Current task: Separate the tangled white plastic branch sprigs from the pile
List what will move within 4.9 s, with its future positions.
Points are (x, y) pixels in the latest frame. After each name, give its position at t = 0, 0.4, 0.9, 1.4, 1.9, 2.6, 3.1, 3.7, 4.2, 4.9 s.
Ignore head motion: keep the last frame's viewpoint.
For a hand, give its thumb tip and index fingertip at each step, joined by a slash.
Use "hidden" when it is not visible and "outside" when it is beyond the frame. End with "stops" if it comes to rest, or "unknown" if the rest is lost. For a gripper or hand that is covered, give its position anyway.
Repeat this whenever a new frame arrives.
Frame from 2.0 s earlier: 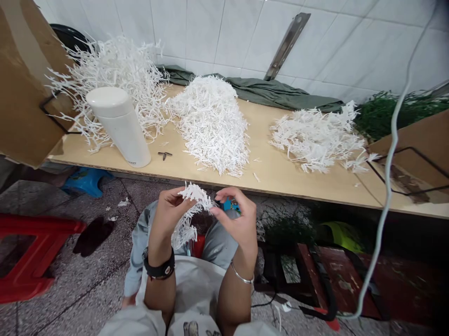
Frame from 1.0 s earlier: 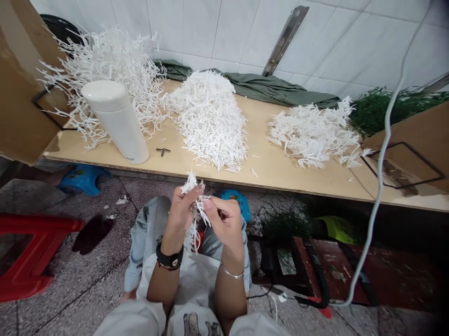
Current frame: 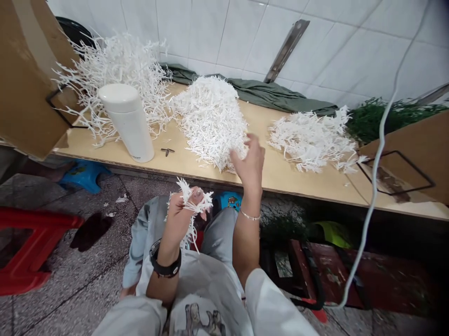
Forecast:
white plastic branch: (193, 207) (191, 224) (189, 198) (190, 205) (188, 208) (194, 199) (189, 216) (188, 211) (197, 211) (195, 216)
left hand: (202, 189)/(204, 210) (187, 188)/(191, 206) (189, 187)/(199, 173) (181, 182)/(189, 202) (178, 178)/(178, 199) (184, 178)/(202, 186) (184, 188)/(187, 212) (173, 181)/(187, 206) (193, 184)/(198, 210) (197, 199)/(208, 212)
right hand: (238, 145)/(244, 145) (195, 214)/(208, 214) (186, 197)/(198, 202) (187, 208)/(190, 219) (182, 220)/(194, 236) (199, 215)/(193, 211) (200, 244)/(197, 247) (209, 226)/(205, 227) (196, 222)/(191, 230) (188, 214)/(190, 224)

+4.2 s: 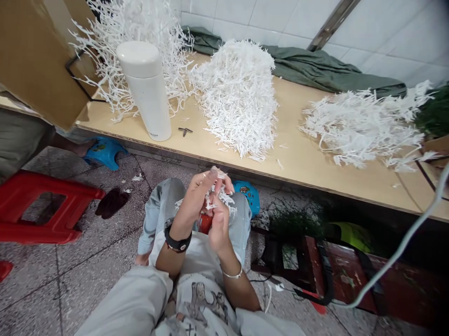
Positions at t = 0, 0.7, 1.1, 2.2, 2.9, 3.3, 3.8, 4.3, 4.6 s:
white plastic branch: (216, 196) (214, 200) (212, 203) hidden (263, 230) (260, 207) (266, 207) (263, 202) (261, 196)
left hand: (216, 166)/(217, 194) (221, 182)/(229, 198) (197, 159)/(193, 179) (183, 168)/(178, 189) (200, 172)/(205, 156) (216, 172)/(222, 164) (177, 169)/(176, 166) (202, 153)/(208, 152) (252, 147)/(258, 125)
right hand: (214, 207)/(207, 214) (206, 197)/(206, 208) (206, 198)/(205, 214) unknown

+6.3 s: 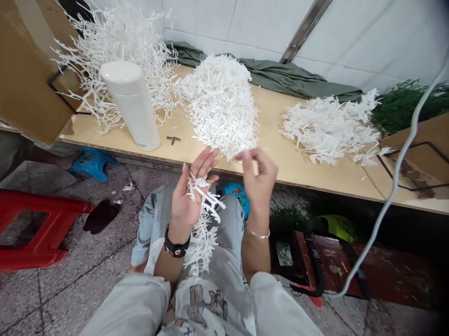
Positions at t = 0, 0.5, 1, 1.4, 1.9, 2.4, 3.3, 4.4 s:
white plastic branch: (203, 215) (199, 209) (201, 208) (193, 211) (206, 220) (221, 217) (227, 245) (231, 225)
left hand: (187, 163)/(208, 150) (202, 176)/(218, 165) (207, 181)/(212, 182) (195, 172)/(196, 178) (179, 171)/(177, 171) (236, 207)/(227, 212) (243, 208)/(232, 223) (249, 219)/(226, 234)
right hand: (245, 154)/(239, 155) (209, 188)/(208, 185) (212, 198)/(214, 200) (204, 210)/(207, 211) (235, 212)/(231, 207) (236, 202)/(235, 200) (288, 213)/(281, 218) (246, 210)/(254, 235)

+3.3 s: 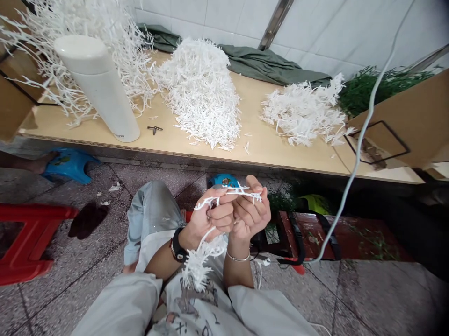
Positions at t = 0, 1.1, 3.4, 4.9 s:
white plastic branch: (210, 224) (215, 206) (159, 217) (260, 179)
left hand: (224, 187)/(216, 203) (231, 197)/(211, 216) (165, 191)/(160, 210) (223, 102)/(227, 97)
right hand: (265, 186)/(258, 192) (228, 189)/(237, 212) (241, 106)/(242, 95) (313, 172)/(288, 188)

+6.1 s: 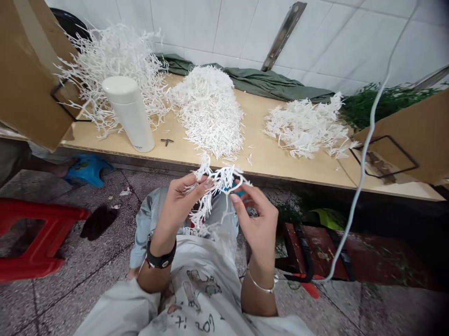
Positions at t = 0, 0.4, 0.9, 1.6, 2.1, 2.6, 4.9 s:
white plastic branch: (214, 189) (209, 191) (198, 216) (201, 218) (192, 213) (197, 213) (200, 193)
left hand: (211, 184)/(212, 185) (206, 193)/(210, 203) (207, 202)/(195, 220) (200, 196)/(197, 223) (194, 184)/(196, 203) (190, 184)/(185, 214) (186, 157)/(199, 189)
right hand: (236, 195)/(236, 193) (212, 193)/(219, 197) (216, 192)/(224, 215) (266, 178)/(255, 205) (227, 134)/(223, 133) (241, 170)/(248, 198) (236, 119)/(243, 118)

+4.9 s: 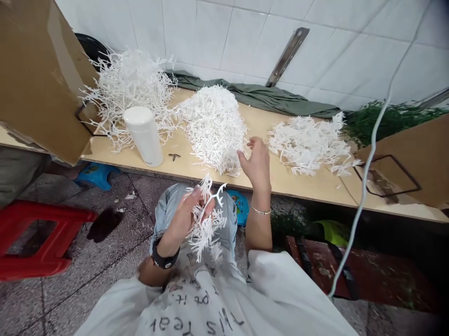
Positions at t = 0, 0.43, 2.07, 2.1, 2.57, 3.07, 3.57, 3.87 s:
white plastic branch: (207, 219) (210, 203) (175, 191) (174, 190) (201, 173) (204, 190) (210, 197) (190, 197)
right hand: (241, 145)/(247, 144) (219, 191)/(219, 197) (306, 129)/(313, 146) (315, 120)/(319, 136) (225, 133)/(214, 141) (204, 162)/(211, 179) (229, 166)/(239, 183) (280, 138)/(266, 169)

